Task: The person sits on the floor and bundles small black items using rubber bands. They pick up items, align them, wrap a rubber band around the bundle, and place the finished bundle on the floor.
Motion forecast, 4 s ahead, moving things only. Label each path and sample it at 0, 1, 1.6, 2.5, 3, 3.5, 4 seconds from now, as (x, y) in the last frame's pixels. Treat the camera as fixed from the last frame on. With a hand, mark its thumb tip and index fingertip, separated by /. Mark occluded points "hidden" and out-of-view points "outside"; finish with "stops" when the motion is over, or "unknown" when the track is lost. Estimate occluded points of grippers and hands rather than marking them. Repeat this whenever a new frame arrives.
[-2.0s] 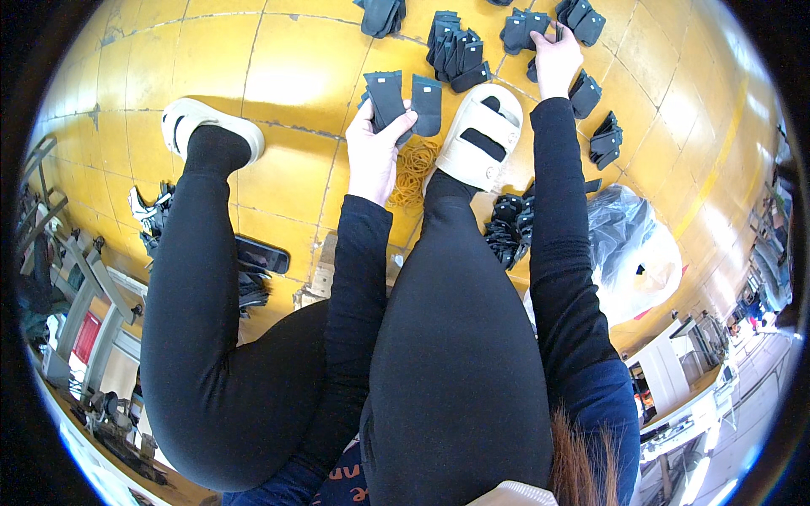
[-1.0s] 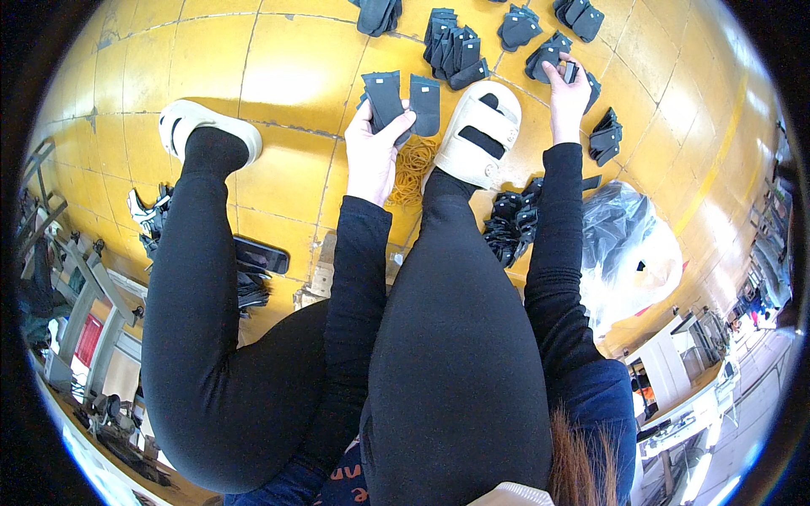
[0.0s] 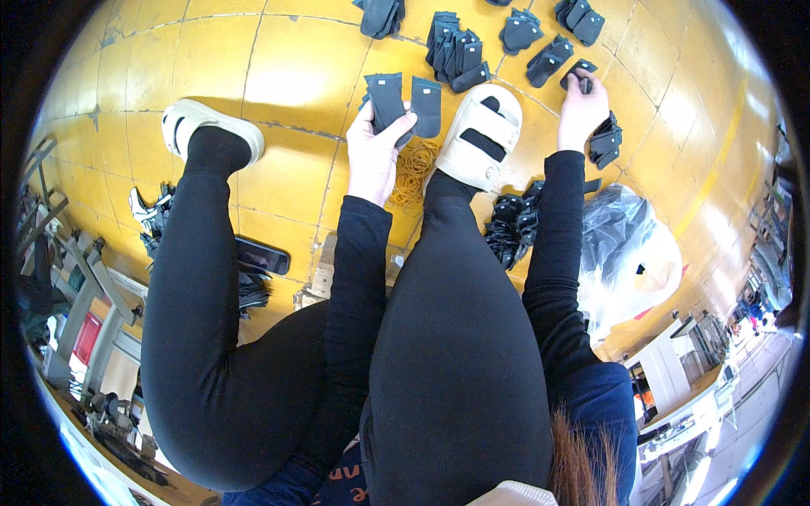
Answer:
stack of black fabric pieces with small labels: (400, 105) (395, 111) (400, 106) (411, 106) stops
small bunch of black fabric pieces: (578, 75) (555, 58) stops
left hand: (411, 117)/(399, 99) (408, 121)/(395, 104) (412, 118)/(398, 98) (426, 123)/(411, 98) stops
right hand: (571, 74)/(579, 70) (539, 49)/(583, 53) (555, 55)/(587, 61) (447, 120)/(447, 102) (528, 66)/(549, 59) (552, 62)/(572, 57) (535, 54)/(563, 64)

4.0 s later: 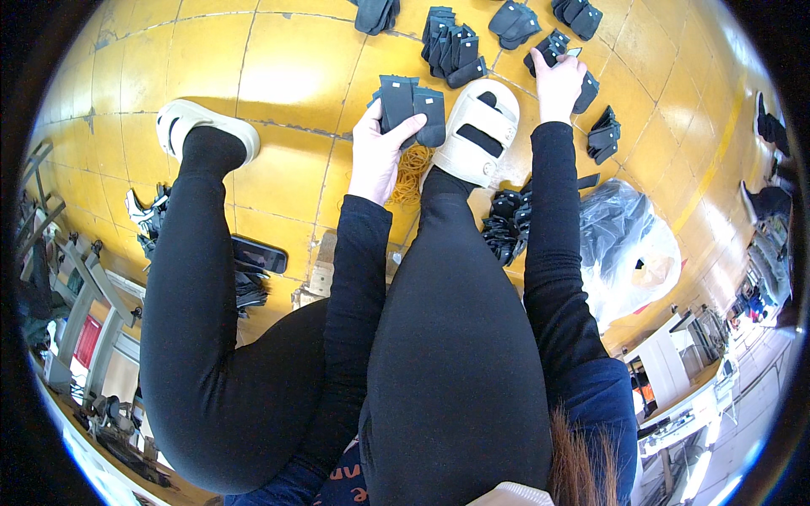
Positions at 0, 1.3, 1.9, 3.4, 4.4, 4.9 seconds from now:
right hand: (532, 48)/(561, 59) (560, 58)/(563, 57) (561, 59)/(568, 64) (557, 59)/(565, 67) (548, 55)/(583, 48) (564, 70)/(579, 56)

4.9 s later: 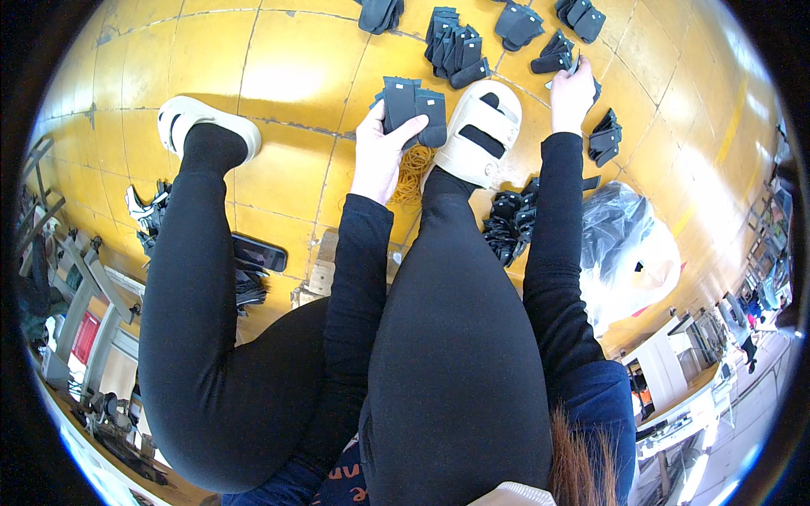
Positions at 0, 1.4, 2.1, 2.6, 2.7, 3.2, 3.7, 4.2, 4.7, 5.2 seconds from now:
stack of black fabric pieces with small labels: (411, 109) (412, 107) (417, 106) (422, 111) (425, 112) (461, 136) (547, 184) (555, 209) (556, 217) (538, 211)
left hand: (423, 118)/(413, 94) (424, 118)/(409, 103) (427, 118)/(415, 99) (421, 112)/(418, 97) (421, 111)/(420, 93) (447, 152)/(437, 95) unknown
right hand: (567, 72)/(582, 59) (452, 115)/(457, 100) (443, 123)/(439, 115) (436, 129)/(433, 119) (441, 130)/(439, 118) (463, 144)/(452, 132) (552, 192)/(548, 182) (565, 218)/(561, 211) (567, 226)/(563, 219) (546, 218)/(543, 209)

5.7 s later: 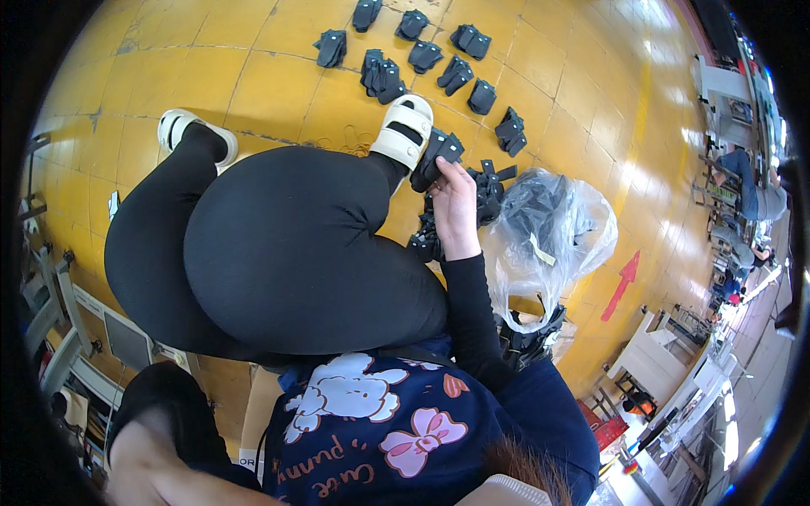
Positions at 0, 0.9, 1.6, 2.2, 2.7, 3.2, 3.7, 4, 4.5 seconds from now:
stack of black fabric pieces with small labels: (437, 158) (434, 156) (434, 152) (411, 156) (420, 151) stops
right hand: (443, 161)/(440, 158) (440, 158)/(437, 154) (441, 153)/(437, 147) (420, 154)/(412, 153) (428, 151)/(421, 149) stops

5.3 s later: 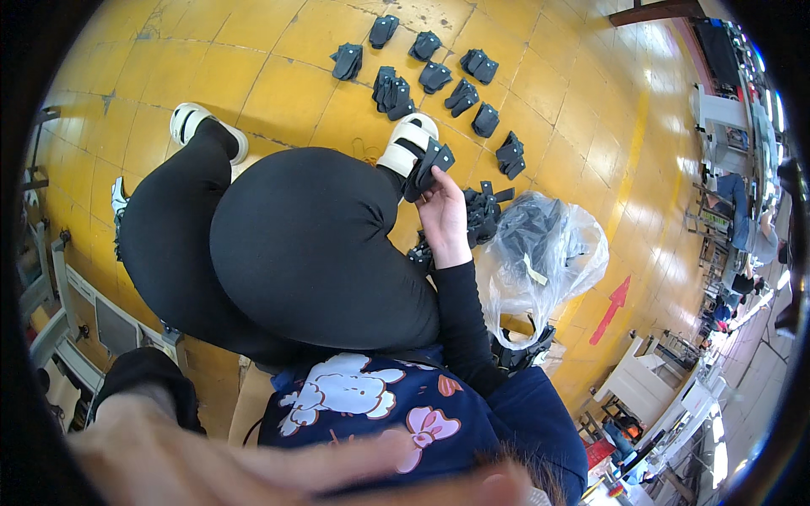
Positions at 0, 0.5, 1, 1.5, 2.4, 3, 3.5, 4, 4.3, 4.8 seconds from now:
stack of black fabric pieces with small labels: (428, 170) (430, 158) (419, 77) (419, 73) (435, 75) (403, 56) (459, 77) (432, 76) (411, 65) (400, 95)
left hand: outside (70, 140)/(223, 30) (427, 24)/(440, 48) (412, 60)/(426, 75) (421, 45)/(435, 58) (396, 63)/(399, 50) (468, 76)/(475, 76) (433, 75)/(439, 74) (408, 61)/(413, 60) (399, 89)/(403, 92)
right hand: (438, 171)/(427, 164) (435, 161)/(429, 155) (427, 109)/(419, 77) (419, 101)/(423, 80) (442, 105)/(438, 93) (422, 82)/(424, 72) (466, 94)/(488, 72) (449, 87)/(450, 85) (435, 79)/(435, 77) (414, 108)/(410, 106)

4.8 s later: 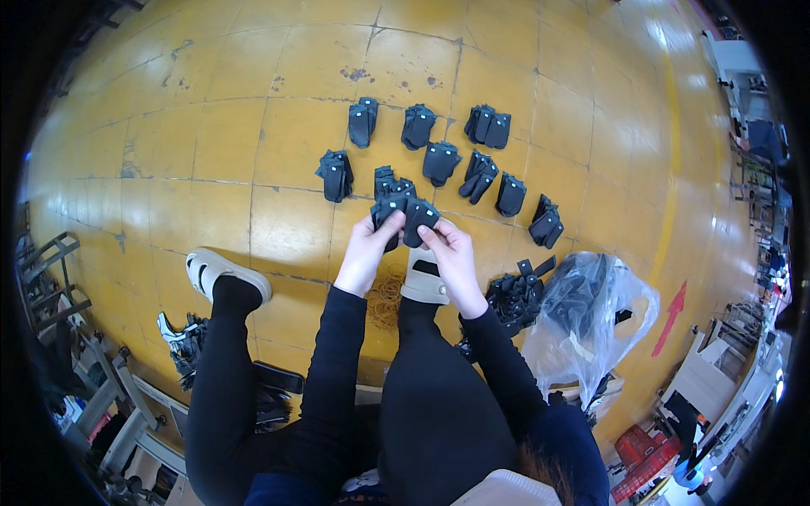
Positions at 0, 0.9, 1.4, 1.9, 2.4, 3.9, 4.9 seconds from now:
stack of black fabric pieces with small labels: (404, 218) (390, 204) (405, 202) (395, 205) (398, 208) (401, 224) (380, 220)
left hand: (399, 217)/(405, 212) (396, 208)/(394, 191) (403, 210)/(398, 192) (400, 213)/(394, 196) (401, 216)/(395, 198) (399, 232)/(411, 217) (382, 230)/(389, 215)
right hand: (424, 229)/(419, 222) (416, 209)/(422, 209) (440, 204)/(448, 209) (418, 219)/(421, 208) (437, 218)/(437, 210) (437, 234)/(437, 227) (439, 233)/(439, 227)

